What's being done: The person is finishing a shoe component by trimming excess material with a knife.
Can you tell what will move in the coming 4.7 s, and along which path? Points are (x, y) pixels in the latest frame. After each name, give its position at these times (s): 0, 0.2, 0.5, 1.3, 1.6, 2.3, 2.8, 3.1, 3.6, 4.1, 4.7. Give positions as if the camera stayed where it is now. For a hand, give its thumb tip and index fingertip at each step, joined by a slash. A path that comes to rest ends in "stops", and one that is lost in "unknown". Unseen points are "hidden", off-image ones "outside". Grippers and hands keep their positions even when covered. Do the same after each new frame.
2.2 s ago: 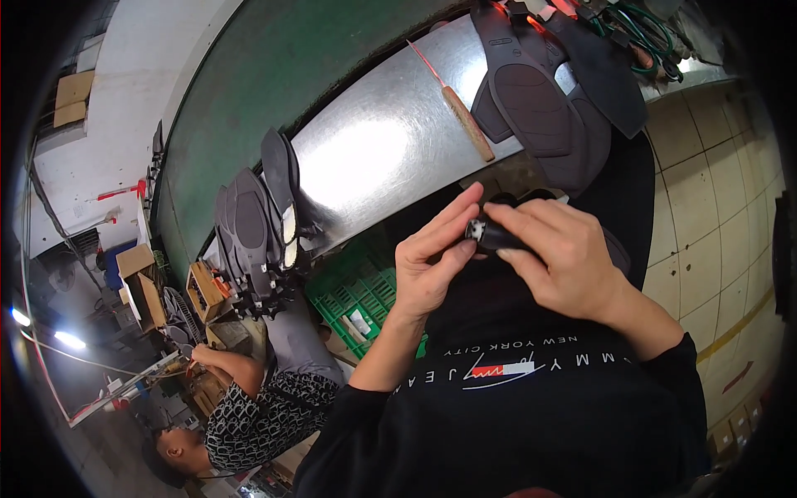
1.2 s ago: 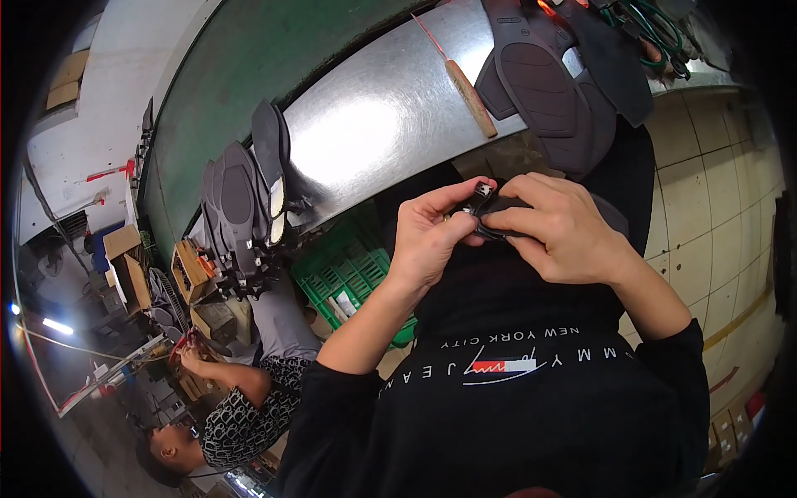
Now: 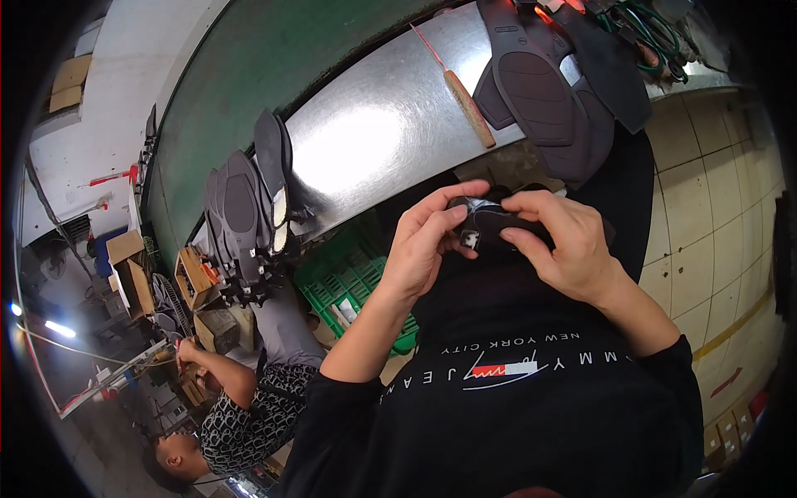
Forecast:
dark high-heel shoe sole: (511, 224) (503, 227) (499, 231) (487, 244) (326, 139) (441, 114) (475, 136) (488, 166) (477, 181) (477, 182) (366, 139)
wooden-handled knife: (458, 92) (458, 92) (458, 92) (458, 92) (458, 92) (464, 218) (494, 203) (481, 228) (487, 209) (461, 278) (472, 210)
left hand: (459, 207)/(476, 181) (465, 216)/(487, 198) (478, 228)/(491, 216) (469, 252)/(472, 244) (291, 225)/(296, 206) (400, 171)/(418, 169) (399, 174)/(434, 177) (369, 184)/(442, 183) (341, 210)/(440, 184) (326, 195)/(426, 173) (376, 161)/(424, 172)
right hand: (510, 232)/(517, 214) (510, 234)/(523, 224) (505, 238)/(521, 233) (490, 258)/(497, 249) (465, 54)/(455, 39) (472, 227)/(449, 174) (495, 211)/(471, 182) (482, 234)/(466, 194) (492, 219)/(483, 212) (486, 259)/(475, 254) (480, 216)/(486, 214)

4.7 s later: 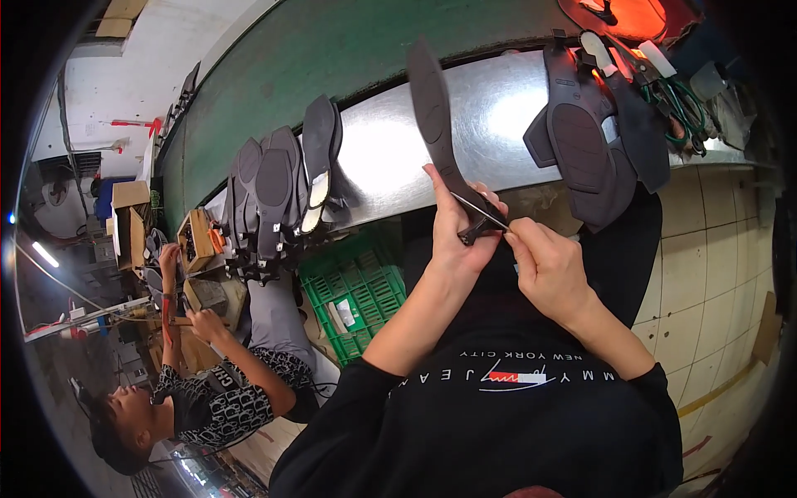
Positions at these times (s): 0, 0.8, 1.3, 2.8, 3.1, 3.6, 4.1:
dark high-heel shoe sole: (441, 143) (318, 115) (243, 185) stops
wooden-handled knife: (508, 230) (527, 227) (488, 115) (564, 109) (480, 128) (510, 205) (509, 251)
dark high-heel shoe sole: (574, 127) (574, 127) (574, 127) (501, 121) (396, 250) (411, 279) (503, 318)
left hand: (426, 168)/(468, 189) (327, 145)/(342, 160) (242, 205)/(228, 204) (454, 30)/(461, 30) (380, 129)/(408, 124) (412, 170)/(481, 179) (424, 188)/(492, 204)
right hand: (512, 238)/(518, 237) (532, 238)/(525, 234) (487, 134)/(482, 100) (551, 92)/(538, 75) (459, 115)/(461, 83) (511, 210)/(485, 173) (506, 256)/(494, 199)

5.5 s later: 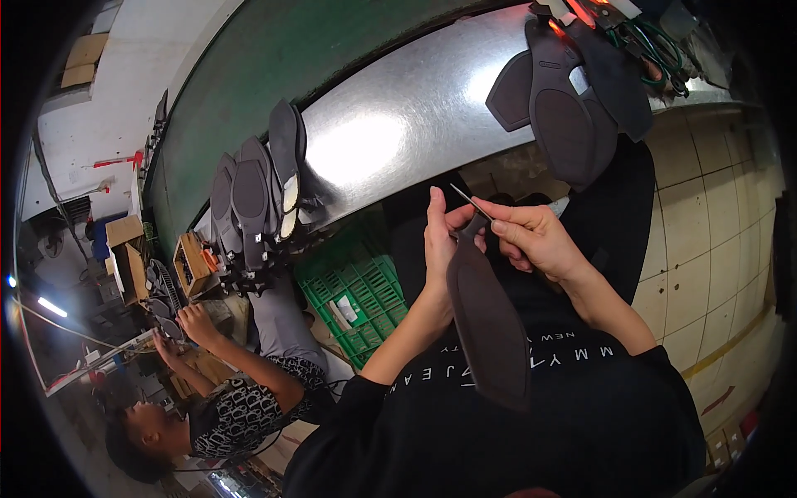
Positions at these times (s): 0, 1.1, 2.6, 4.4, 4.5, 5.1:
wooden-handled knife: (493, 220) (498, 225) (605, 187) (511, 163) (513, 161) (478, 187)
dark high-heel shoe sole: (483, 309) (508, 313) (199, 188) hidden hidden hidden
dark high-heel shoe sole: (613, 77) (613, 77) (613, 77) (525, 234) (525, 234) (440, 229)
left hand: (429, 191)/(484, 213) (442, 199)/(486, 218) (193, 241)/(174, 236) (413, 121)/(425, 66) (411, 118)/(429, 72) (407, 104)/(458, 125)
right hand: (495, 227)/(475, 203) (498, 232)/(479, 204) (596, 129)/(578, 102) (518, 194)/(469, 179) (518, 198)/(470, 183) (480, 204)/(474, 173)

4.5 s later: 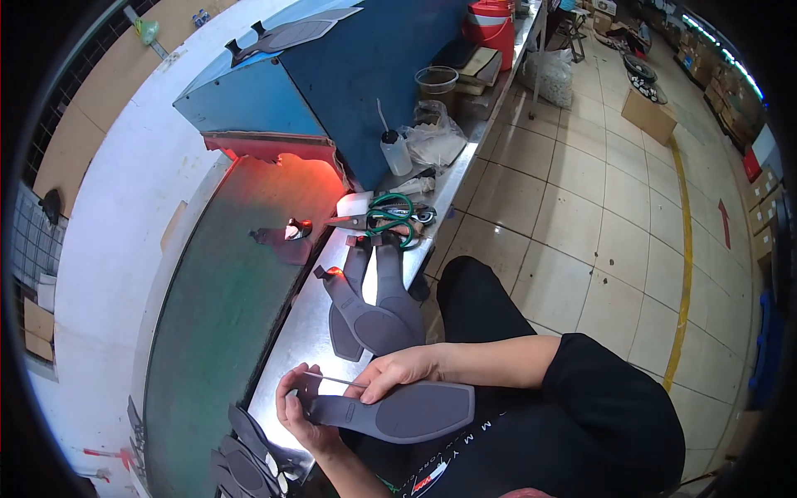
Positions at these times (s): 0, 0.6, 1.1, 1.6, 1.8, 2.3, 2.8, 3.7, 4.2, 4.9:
wooden-handled knife: (355, 385) (359, 406) (396, 401) (394, 407) (389, 406) (390, 402) (402, 410) (395, 388) (383, 383) (382, 412)
dark high-heel shoe sole: (392, 413) (372, 437) (408, 444) (418, 437) (420, 438) (422, 443) (414, 449) (417, 438) (401, 405) (396, 421)
left hand: (291, 400)/(287, 367) (294, 384)/(330, 376) (325, 408)/(374, 382) (330, 414)/(374, 382) (333, 412)/(375, 387) (344, 410)/(387, 398) (336, 410)/(387, 398) (365, 401)/(375, 376) (324, 397)/(314, 378) (334, 399)/(334, 384)
right hand: (367, 403)/(346, 410) (366, 413)/(352, 399) (399, 399)/(366, 375) (395, 410)/(366, 387) (391, 409)/(362, 393) (395, 403)/(367, 392) (405, 411)/(372, 395) (389, 389)/(364, 383) (378, 411)/(369, 405) (389, 430)/(371, 411)

